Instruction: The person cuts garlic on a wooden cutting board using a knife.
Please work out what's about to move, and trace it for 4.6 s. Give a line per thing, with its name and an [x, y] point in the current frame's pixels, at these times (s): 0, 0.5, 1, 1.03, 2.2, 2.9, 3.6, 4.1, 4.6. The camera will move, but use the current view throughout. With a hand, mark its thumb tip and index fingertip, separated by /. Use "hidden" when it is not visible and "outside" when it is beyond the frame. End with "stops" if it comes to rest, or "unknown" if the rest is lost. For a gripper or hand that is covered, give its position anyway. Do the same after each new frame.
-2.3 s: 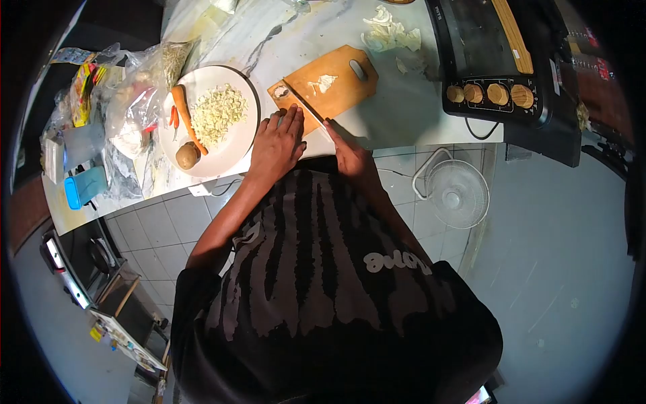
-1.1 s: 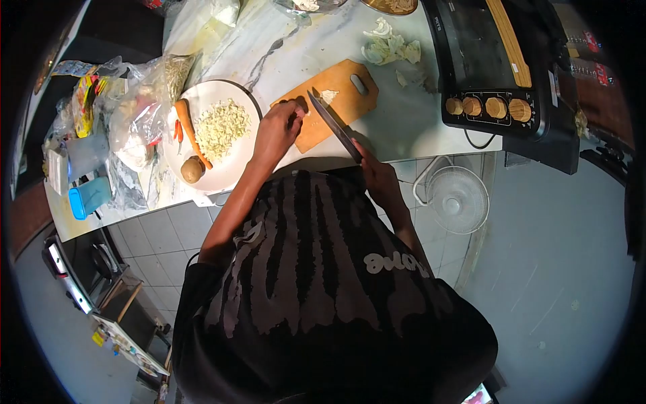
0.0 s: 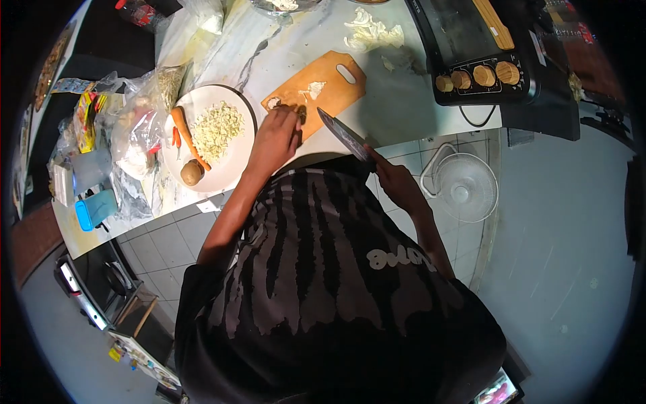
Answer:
kitchen knife: [347, 137] [342, 140] [329, 147] [328, 145] [342, 130] [330, 139] [280, 142] [267, 135] [265, 133]
left hand: [293, 132]/[295, 121] [289, 124]/[286, 120] [298, 125]/[300, 119] [297, 124]/[299, 117] [290, 124]/[296, 111] [296, 119]/[296, 113] [237, 123]/[232, 121] [224, 120]/[207, 112] [202, 129]/[189, 122]
right hand: [377, 165]/[368, 142] [368, 169]/[362, 143] [351, 165]/[342, 141] [350, 164]/[341, 140] [375, 152]/[363, 130] [360, 166]/[353, 145] [315, 154]/[300, 129] [302, 139]/[282, 122] [303, 137]/[283, 121]

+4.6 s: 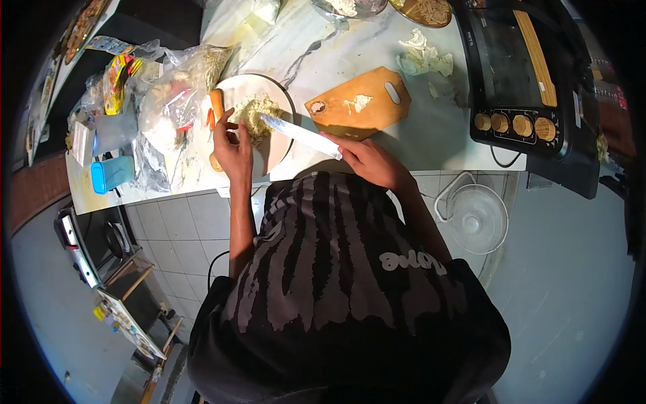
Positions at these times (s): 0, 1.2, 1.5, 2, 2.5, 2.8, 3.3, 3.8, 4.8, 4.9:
kitchen knife: [306, 137] [389, 102] [378, 120] [357, 132] [355, 129] [352, 132] [351, 128] [350, 126] stops
left hand: [241, 119]/[229, 108] [347, 108]/[346, 103] [336, 120]/[333, 114] [340, 116]/[334, 111] [340, 129]/[336, 121] [337, 120]/[334, 116] [336, 116]/[323, 115] [335, 117]/[322, 117] [331, 133]/[334, 118] [330, 133]/[333, 119]
right hand: [342, 149]/[326, 128] [397, 136]/[397, 121] [393, 150]/[394, 132] [375, 168]/[373, 142] [373, 174]/[370, 146] [375, 170]/[370, 144] [373, 168]/[367, 145] [377, 163]/[369, 139] [370, 169]/[363, 145] [370, 169]/[364, 144]

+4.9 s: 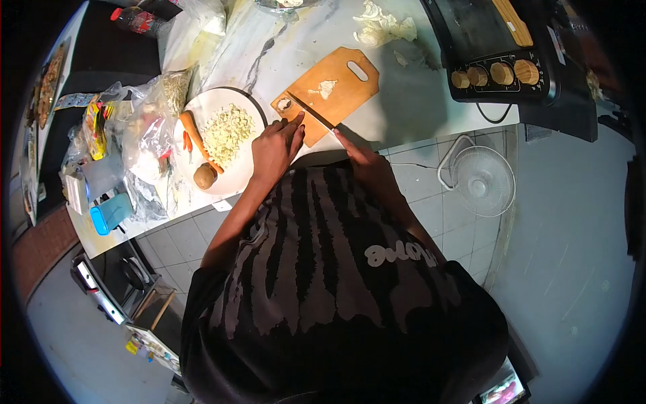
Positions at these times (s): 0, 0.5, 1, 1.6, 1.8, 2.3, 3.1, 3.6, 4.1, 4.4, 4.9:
kitchen knife: [316, 115] [313, 115] [313, 115] [314, 115] [314, 114] [309, 118] [316, 116] [348, 121] [337, 124] [329, 129] [283, 140]
left hand: [301, 127]/[301, 112] [299, 131]/[301, 113] [299, 131]/[301, 111] [297, 123]/[298, 112] [295, 120]/[293, 115] [298, 117]/[279, 116] [298, 116]/[286, 110] [297, 109]/[294, 103] [297, 113]/[294, 106] [296, 111]/[293, 107] [226, 126]/[220, 126]
right hand: [351, 153]/[338, 130] [345, 150]/[334, 128] [350, 145]/[335, 123] [348, 148]/[335, 126] [348, 146]/[335, 124] [343, 150]/[330, 130] [344, 145]/[334, 123] [381, 150]/[370, 127] [371, 150]/[360, 128] [362, 152]/[351, 132] [323, 147]/[300, 128]

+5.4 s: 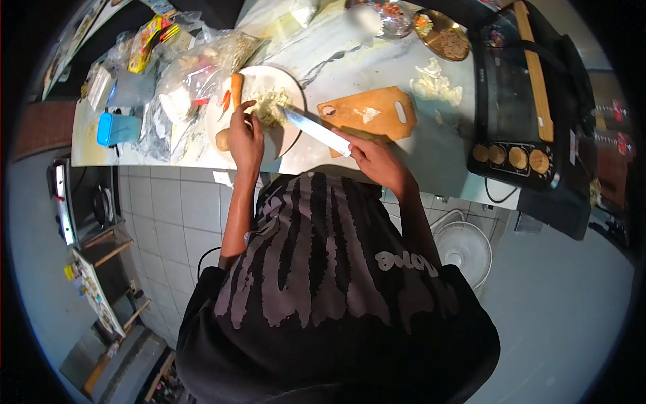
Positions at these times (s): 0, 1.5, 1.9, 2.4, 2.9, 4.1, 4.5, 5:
kitchen knife: [320, 132] [365, 134] [361, 135] [358, 134] [358, 134] [363, 134] [361, 137] [367, 135]
left hand: [257, 110]/[252, 102] [350, 128]/[345, 125] [349, 126]/[344, 122] [348, 128]/[343, 124] [350, 139]/[349, 128] [352, 153]/[348, 124] stops
right hand: [352, 145]/[337, 123] [384, 174]/[378, 150] [378, 179]/[376, 150] [380, 182]/[371, 148] [381, 181]/[373, 147] [384, 171]/[375, 145] [381, 167]/[374, 144] [384, 167]/[381, 140]

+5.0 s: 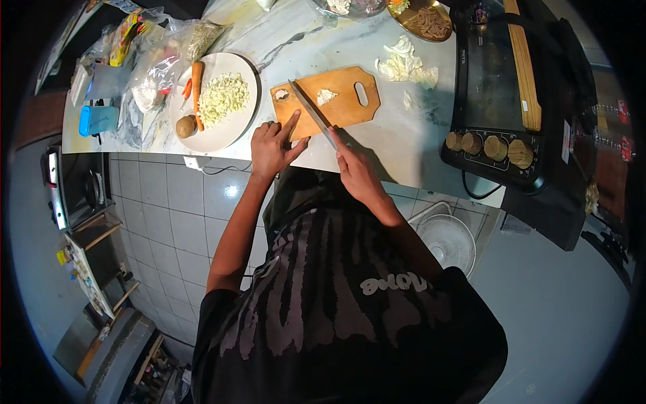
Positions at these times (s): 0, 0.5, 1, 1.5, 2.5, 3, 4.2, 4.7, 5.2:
kitchen knife: [318, 118] [312, 121] [314, 118] [311, 126] [310, 124] [311, 124] [318, 123] [286, 124] [240, 106]
left hand: [305, 137]/[298, 108] [305, 138]/[299, 108] [304, 137]/[295, 110] [303, 136]/[294, 110] [302, 136]/[292, 112] [302, 137]/[293, 113] [303, 137]/[298, 107] [291, 138]/[261, 105] [243, 123]/[208, 96]
right hand: [338, 153]/[332, 124] [336, 156]/[329, 126] [338, 157]/[329, 127] [331, 158]/[326, 130] [334, 160]/[323, 131] [335, 161]/[323, 132] [341, 157]/[337, 126] [311, 146]/[302, 118] [266, 119]/[256, 100]

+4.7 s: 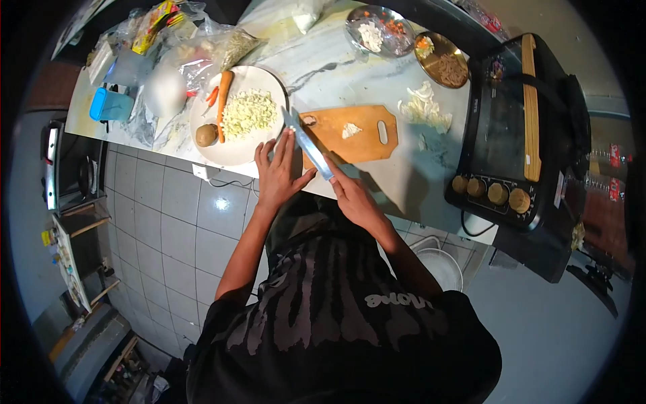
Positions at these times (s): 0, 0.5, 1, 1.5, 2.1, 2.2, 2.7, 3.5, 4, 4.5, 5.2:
kitchen knife: [313, 151] [270, 126] [406, 106] [399, 152] [367, 148] [367, 149] [360, 153] [349, 141] [351, 144] [403, 152] [352, 154]
pale garlic pieces: [350, 130] [350, 130] [350, 130] [342, 131] [343, 138] [342, 137] [342, 139] [340, 138] [341, 144] [371, 119] [369, 118]
left hand: [313, 166]/[291, 128] [268, 142]/[238, 108] [335, 127]/[331, 107] [346, 131]/[342, 128] [344, 140]/[346, 134] [344, 138]/[346, 133] [341, 139]/[341, 132] [341, 138]/[340, 132] [341, 146]/[340, 138] [360, 134]/[369, 114] [335, 142]/[338, 136]
right hand: [334, 177]/[329, 149] [296, 144]/[287, 123] [397, 135]/[393, 138] [391, 183]/[385, 182] [375, 190]/[382, 163] [374, 191]/[381, 164] [369, 193]/[369, 164] [365, 183]/[358, 149] [370, 182]/[366, 155] [403, 189]/[407, 168] [361, 192]/[361, 168]

